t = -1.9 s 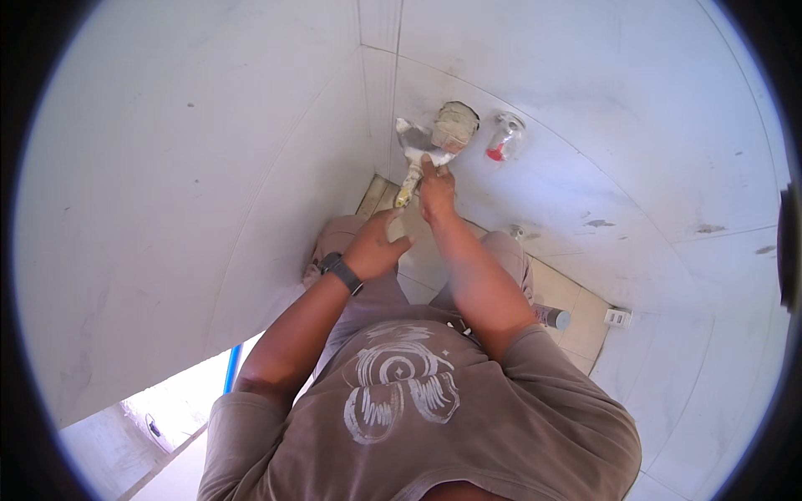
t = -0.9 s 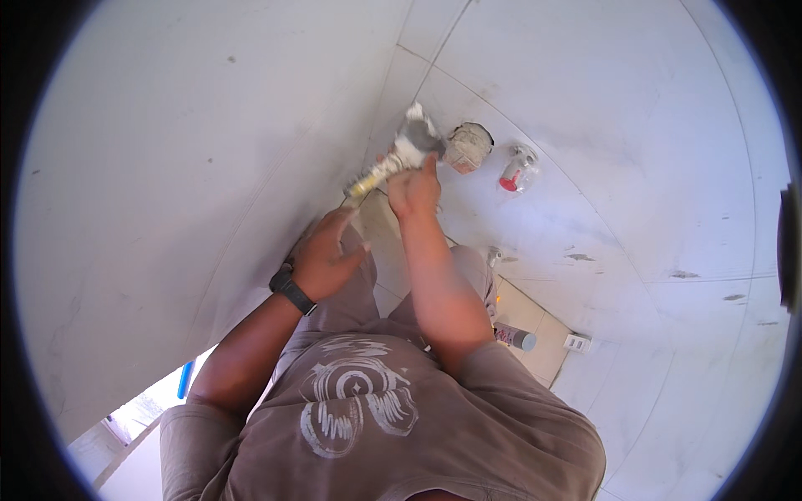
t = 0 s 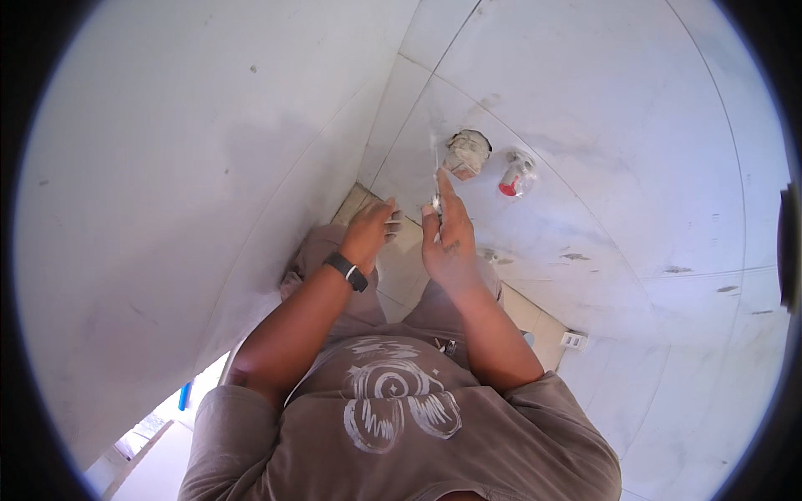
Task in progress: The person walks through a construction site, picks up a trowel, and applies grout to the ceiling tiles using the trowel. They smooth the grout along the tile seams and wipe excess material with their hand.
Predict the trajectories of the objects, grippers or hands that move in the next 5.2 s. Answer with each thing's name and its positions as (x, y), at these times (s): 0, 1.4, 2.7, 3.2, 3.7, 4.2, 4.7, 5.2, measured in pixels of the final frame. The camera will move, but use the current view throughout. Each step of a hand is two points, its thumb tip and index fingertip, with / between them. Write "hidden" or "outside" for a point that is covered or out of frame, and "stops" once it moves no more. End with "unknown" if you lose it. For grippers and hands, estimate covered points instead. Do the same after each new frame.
putty knife with grout-stained blue and yellow handle: (436, 190) (475, 203) (468, 194) (565, 114) (679, 92) (657, 97) (718, 153) (723, 158)
left hand: (389, 200)/(397, 208) (472, 230)/(466, 195) (432, 216)/(418, 179) (542, 171)/(542, 93) (527, 127)/(529, 63) (510, 113)/(499, 37) (561, 100)/(548, 20) (576, 83)/(576, 11)
right hand: (429, 218)/(444, 177) (464, 232)/(476, 197) (462, 219)/(465, 192) (579, 188)/(581, 124) (647, 82)/(656, 77) (659, 98)/(660, 97) (724, 156)/(714, 149) (727, 162)/(718, 156)

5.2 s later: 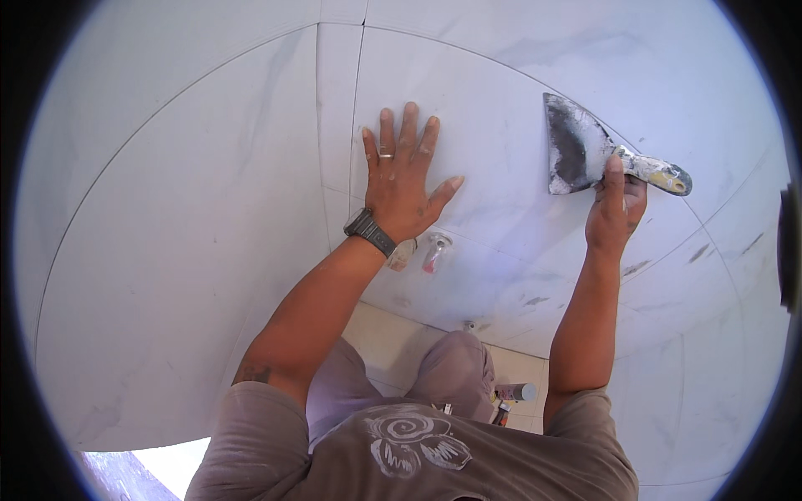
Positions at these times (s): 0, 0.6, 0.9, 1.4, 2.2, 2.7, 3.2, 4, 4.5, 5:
putty knife with grout-stained blue and yellow handle: (614, 155) (530, 91) (537, 100) (534, 111) (499, 108) (485, 102) (489, 96) (509, 157) (508, 153) (488, 124)
left hand: (458, 171)/(435, 111) (449, 185)/(438, 123) (450, 182)/(439, 119) (447, 185)/(438, 118) (441, 189)/(424, 121) (431, 194)/(416, 126) (426, 199)/(413, 129) (428, 204)/(419, 131) (419, 204)/(412, 135) (420, 201)/(403, 139)
right hand: (616, 158)/(611, 155) (530, 102)/(549, 87) (519, 118)/(539, 98) (519, 128)/(536, 117) (494, 120)/(519, 98) (473, 121)/(499, 104) (473, 118)/(498, 100) (492, 163)/(508, 155) (491, 159)/(503, 154) (467, 137)/(488, 129)

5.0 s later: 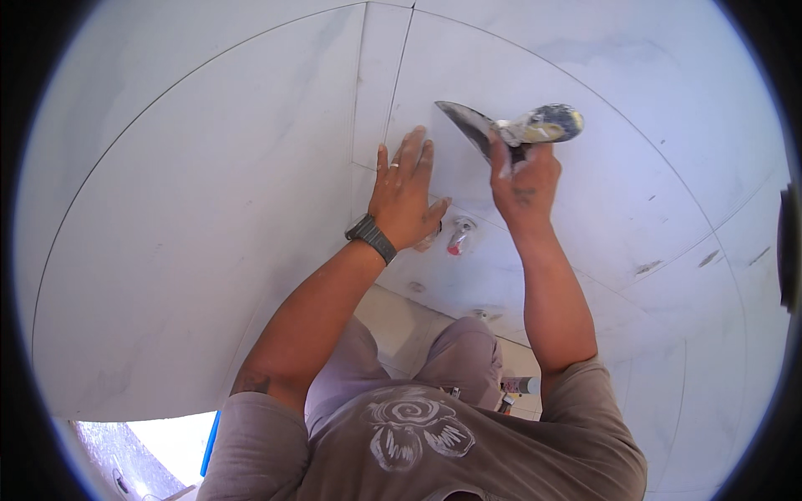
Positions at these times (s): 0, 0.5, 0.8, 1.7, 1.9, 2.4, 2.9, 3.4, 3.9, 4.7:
putty knife with grout-stained blue and yellow handle: (506, 130) (496, 124) (490, 125) (506, 134) (474, 159) (449, 175) (437, 175) (432, 179) stops
left hand: (443, 197)/(427, 140) (478, 195)/(464, 127) (481, 202)/(461, 130) (485, 191)/(480, 120) (458, 198)/(456, 136) (434, 203)/(447, 152) (429, 200)/(436, 151) (421, 204)/(435, 159) stops
right hand: (487, 143)/(506, 134) (484, 134)/(495, 134) (476, 137)/(492, 133) (489, 147)/(499, 139) (464, 166)/(470, 152) (441, 187)/(447, 160) (430, 190)/(435, 163) (426, 195)/(433, 166) stops

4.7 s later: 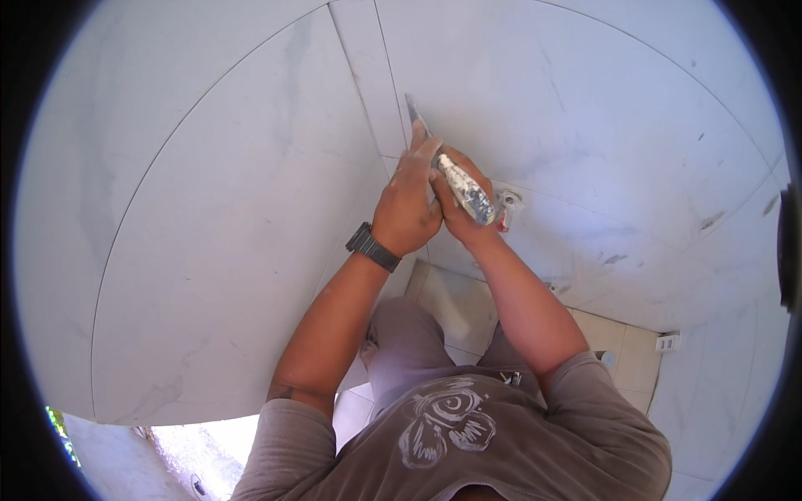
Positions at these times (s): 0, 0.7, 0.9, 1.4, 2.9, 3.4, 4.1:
putty knife with grout-stained blue and yellow handle: (442, 162) (480, 178) (461, 166) (481, 124) (398, 130) (388, 135) (433, 151)
left hand: (434, 183)/(433, 139) (468, 203)/(474, 154) (461, 202)/(451, 141) (427, 134)/(379, 93) (388, 175)/(365, 136) (374, 161)/(358, 135) (447, 169)/(405, 127)
right hand: (432, 172)/(438, 146) (460, 186)/(468, 159) (457, 178)/(462, 153) (470, 134)/(475, 117) (389, 142)/(394, 124) (380, 149)/(388, 132) (420, 162)/(428, 140)

